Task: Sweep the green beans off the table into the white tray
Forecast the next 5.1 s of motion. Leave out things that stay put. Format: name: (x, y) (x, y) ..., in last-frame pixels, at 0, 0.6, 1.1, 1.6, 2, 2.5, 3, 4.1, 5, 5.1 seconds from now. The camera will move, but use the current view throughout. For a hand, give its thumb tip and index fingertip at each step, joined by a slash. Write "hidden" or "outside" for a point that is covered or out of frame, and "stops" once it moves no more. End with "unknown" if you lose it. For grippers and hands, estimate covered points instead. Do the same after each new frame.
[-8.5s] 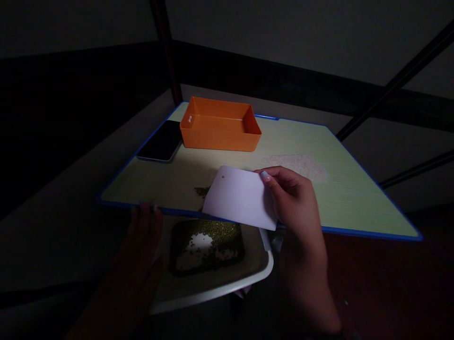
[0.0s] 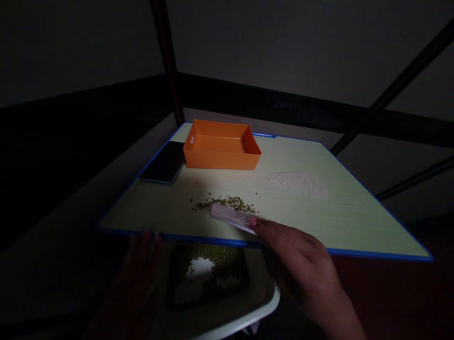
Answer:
white plastic scraper: (233, 217) (219, 210) (227, 204) (210, 193) (209, 202) (214, 211) (217, 218) (187, 209) (280, 192) (291, 193)
pile of green beans: (227, 203) (191, 208) (191, 208) (191, 208) (182, 219) (177, 226) (231, 202) stops
left hand: (156, 274)/(158, 244) (154, 280)/(158, 246) (155, 286)/(157, 246) (153, 281)/(157, 245) (153, 282)/(156, 245) (151, 289)/(157, 245) (150, 289)/(155, 247) (151, 288)/(146, 250) (156, 285)/(148, 246) (158, 283)/(148, 245)
right hand: (272, 247)/(252, 229) (247, 208)/(232, 191) (248, 194)/(239, 183) (234, 185)/(219, 171) (232, 187)/(215, 178) (235, 191)/(219, 184) (235, 194)/(220, 190) (203, 183)/(191, 184) (307, 182)/(304, 178) (317, 183)/(314, 180)

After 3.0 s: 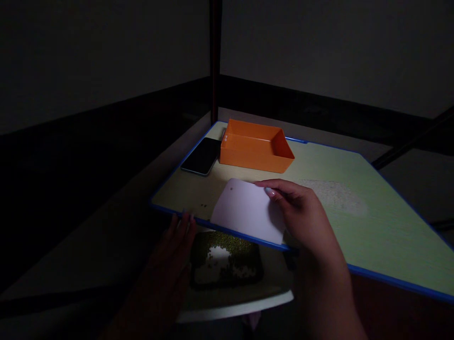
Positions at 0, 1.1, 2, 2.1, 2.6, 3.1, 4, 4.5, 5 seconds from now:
white plastic scraper: (248, 211) (221, 198) (313, 197) (324, 200) (343, 221) (329, 217) (329, 234) (334, 209) (304, 201)
left hand: (185, 260)/(193, 225) (184, 259)/(185, 226) (189, 258)/(187, 223) (191, 257)/(188, 222) (200, 261)/(204, 227) (213, 264)/(218, 228) (208, 263)/(214, 226) (204, 263)/(210, 229) (198, 264)/(204, 230)
right hand: (268, 191)/(254, 186) (238, 177)/(227, 177) (346, 191)/(342, 187) (359, 194)/(354, 190) (376, 210)/(364, 207) (357, 206)/(344, 201) (349, 215)/(338, 215) (370, 201)/(359, 198) (332, 193)/(323, 190)

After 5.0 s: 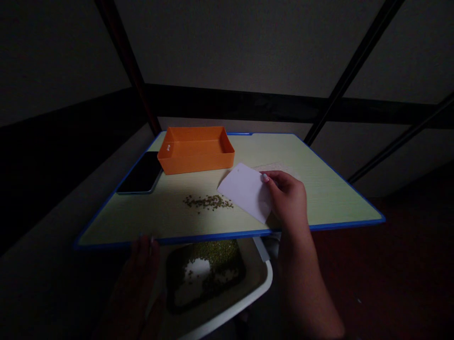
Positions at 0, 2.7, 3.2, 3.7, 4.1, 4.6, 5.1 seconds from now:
white plastic scraper: (247, 192) (251, 212) (233, 209) (211, 210) (214, 209) (223, 202) (212, 192)
pile of green beans: (209, 202) (202, 208) (191, 205) (185, 203) (180, 200) stops
right hand: (264, 178)/(259, 177) (268, 192)/(264, 191) (249, 192)/(246, 191) (234, 193)/(226, 190) (234, 199)/(225, 192) (241, 188)/(237, 186) (226, 178)/(225, 172)

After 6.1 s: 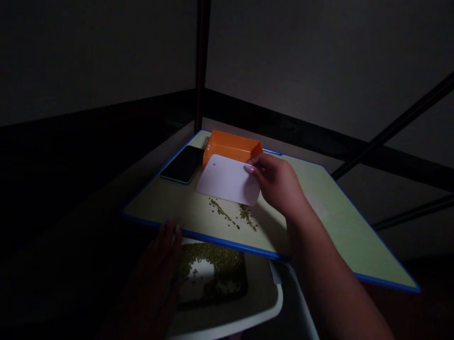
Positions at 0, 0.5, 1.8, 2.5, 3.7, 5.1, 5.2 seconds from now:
white plastic scraper: (228, 180) (207, 177) (218, 202) (249, 219) (238, 226) (278, 225) (278, 225)
pile of green beans: (236, 214) (236, 214) (235, 224) (237, 213) stops
right hand: (248, 168)/(245, 171) (220, 161)/(217, 164) (228, 181)/(226, 185) (271, 207)/(266, 203) (257, 208)/(249, 205) (299, 213)/(293, 211) (297, 213)/(293, 212)

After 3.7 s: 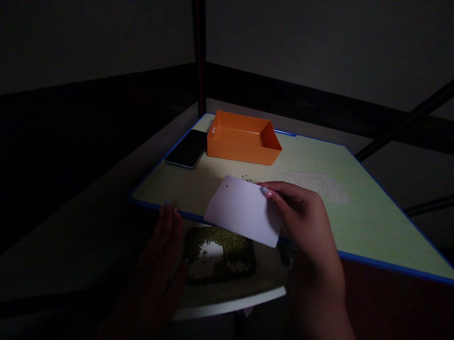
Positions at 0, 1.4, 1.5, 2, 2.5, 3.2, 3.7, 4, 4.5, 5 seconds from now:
white plastic scraper: (243, 210) (289, 208) (288, 208) (281, 206) (280, 211) (278, 211) (278, 207) (275, 209) (277, 209) (272, 210)
pile of green beans: (243, 197) (243, 197) (243, 197) (240, 199) (238, 203) (235, 204) (235, 204) (235, 204) (235, 204) (232, 209)
right hand: (265, 191)/(255, 188) (313, 195)/(306, 194) (311, 196)/(306, 195) (304, 193)/(299, 194) (303, 196)/(297, 196) (301, 195)/(296, 197) (301, 193)/(295, 194) (296, 193)/(291, 194) (299, 193)/(293, 193) (294, 193)/(289, 192)

